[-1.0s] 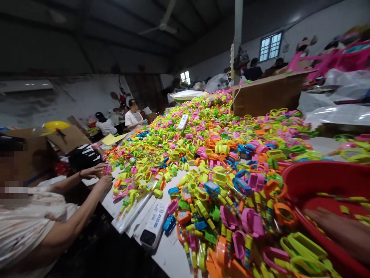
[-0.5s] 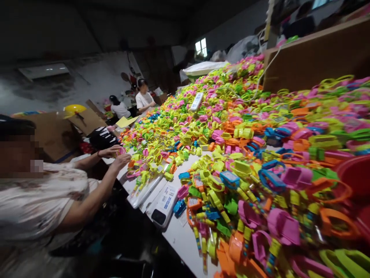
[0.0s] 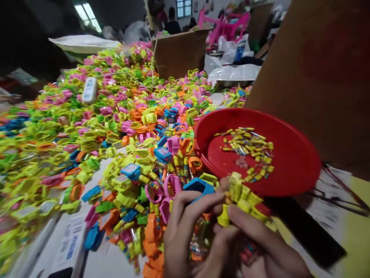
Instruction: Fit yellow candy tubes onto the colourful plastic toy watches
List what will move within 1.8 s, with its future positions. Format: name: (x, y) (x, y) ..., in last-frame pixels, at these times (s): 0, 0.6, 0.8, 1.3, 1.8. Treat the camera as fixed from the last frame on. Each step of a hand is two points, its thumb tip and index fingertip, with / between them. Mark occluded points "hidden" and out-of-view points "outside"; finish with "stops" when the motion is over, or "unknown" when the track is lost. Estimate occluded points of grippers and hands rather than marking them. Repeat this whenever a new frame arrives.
bunch of yellow candy tubes: (242, 205) (250, 270) outside (220, 257) (227, 232)
blue toy watch: (199, 189) (198, 230) (209, 257) (187, 239) (203, 221)
left hand: (232, 227)/(226, 197) outside/(238, 227) outside/(236, 256) (182, 263)/(186, 238) (196, 227)/(187, 212)
right hand: (230, 212)/(216, 184) (235, 237)/(208, 236) (230, 263)/outside (217, 272)/outside (220, 239)/(211, 238)

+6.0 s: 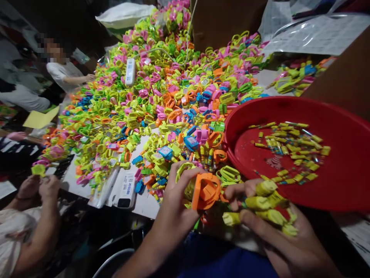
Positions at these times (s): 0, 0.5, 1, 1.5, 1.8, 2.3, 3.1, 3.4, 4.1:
bunch of yellow candy tubes: (267, 205) (208, 243) (183, 259) (186, 240) (189, 237) (212, 235) outside outside (223, 277)
orange toy watch: (206, 192) (163, 182) (136, 215) (150, 217) (157, 215) (178, 251) outside outside outside
yellow toy watch: (185, 174) hidden hidden hidden hidden (166, 219) (202, 250) (195, 245) (186, 247)
left hand: (201, 201)/(208, 176) (176, 187)/(169, 169) (147, 220)/(143, 204) (158, 223)/(155, 207) (162, 220)/(160, 203) (174, 251)/(182, 234) outside outside outside/(202, 269)

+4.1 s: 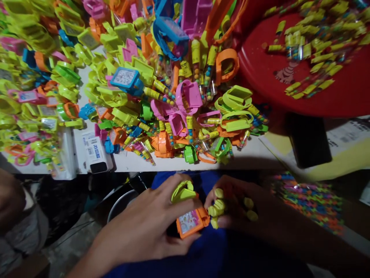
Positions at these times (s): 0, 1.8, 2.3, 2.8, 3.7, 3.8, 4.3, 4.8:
bunch of yellow candy tubes: (228, 208) (256, 54) (279, 115) (334, 119) (267, 82) hidden hidden (338, 111)
orange toy watch: (191, 222) (189, 28) (216, 65) stops
orange toy watch: hidden (176, 191) (147, 133) (199, 122) (169, 159) (155, 135) (198, 118) (198, 119)
yellow toy watch: hidden hidden (103, 139) (169, 128) (194, 142) (196, 144) (208, 151) (192, 133)
yellow toy watch: (183, 192) (152, 185) (143, 163) (211, 161) (158, 205) (154, 180) (215, 176) (228, 166)
left hand: (192, 234)/(204, 206) (168, 219)/(168, 187) (89, 140)/(126, 126) (191, 112)/(183, 112) (148, 154)/(195, 150) (126, 117)/(177, 124) (193, 100)/(208, 109) unknown
right hand: (211, 218)/(211, 203) (195, 52)/(207, 48) (209, 133)/(222, 127) (240, 131)/(229, 100) (193, 129)/(192, 103) unknown

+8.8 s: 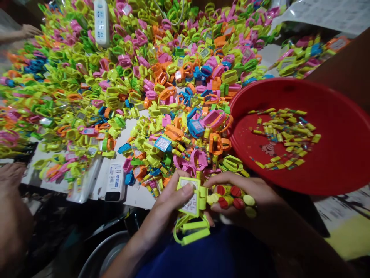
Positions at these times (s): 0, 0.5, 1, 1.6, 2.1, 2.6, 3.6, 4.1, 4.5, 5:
bunch of yellow candy tubes: (232, 198) (217, 197) (217, 149) (222, 192) (252, 180) (264, 194) (244, 188) (233, 168) (262, 148) (243, 187)
yellow toy watch: (190, 196) (182, 197) (178, 141) hidden hidden hidden hidden hidden hidden hidden
yellow toy watch: hidden hidden (170, 184) (194, 188) (200, 169) (209, 164) (204, 164) (189, 150) (201, 107) hidden
yellow toy watch: (192, 230) (176, 231) (169, 212) (186, 216) (203, 215) hidden hidden hidden (185, 183) (208, 158)
left hand: (191, 183)/(189, 185) (183, 188)/(183, 189) (165, 171)/(171, 166) (187, 174)/(186, 168) (209, 176)/(212, 180) (210, 189)/(225, 177) (198, 183)/(214, 175) (178, 173)/(191, 157) (174, 161)/(179, 150) (207, 161)/(205, 140)
right hand: (208, 203)/(204, 189) (214, 198)/(194, 189) (192, 143)/(199, 140) (204, 179)/(202, 177) (226, 171)/(221, 168) (230, 186)/(227, 182) (218, 182)/(215, 173) (208, 158)/(209, 155) (237, 132)/(244, 132) (216, 174)/(223, 170)

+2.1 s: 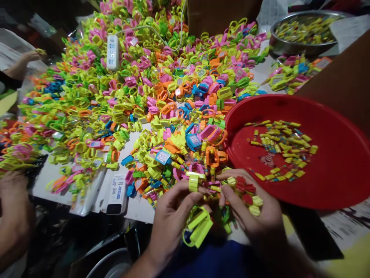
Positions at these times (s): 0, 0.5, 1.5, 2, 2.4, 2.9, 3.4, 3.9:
bunch of yellow candy tubes: (244, 193) (254, 206) (237, 200) (227, 181) (250, 163) (235, 200) (265, 187) (240, 183)
yellow toy watch: (195, 182) (204, 177) (201, 176) (186, 163) (196, 125) hidden hidden hidden
yellow toy watch: (198, 227) hidden hidden hidden (182, 195) (203, 172) (210, 171) (190, 180)
left hand: (203, 189)/(207, 193) (205, 202)/(219, 189) (194, 195)/(209, 187) (176, 186)/(189, 170) (171, 174)/(176, 164) (200, 175)/(199, 154) (204, 190)/(202, 168) (205, 186)/(205, 185)
right hand: (221, 183)/(216, 181) (223, 198)/(222, 194) (212, 195)/(211, 185) (203, 171)/(205, 168) (227, 148)/(234, 147) (211, 187)/(216, 183) (235, 168)/(240, 172) (216, 165)/(215, 159)

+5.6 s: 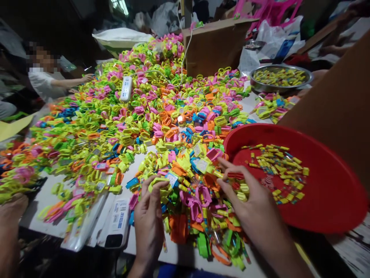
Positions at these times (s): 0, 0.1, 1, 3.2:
bunch of yellow candy tubes: (238, 185) (249, 193) (237, 209) hidden
yellow toy watch: (201, 165) (215, 176) hidden hidden
yellow toy watch: hidden (161, 185) (194, 197) hidden
right hand: (222, 178)/(223, 179) (232, 180)/(229, 174) (218, 206)/(205, 197) unknown

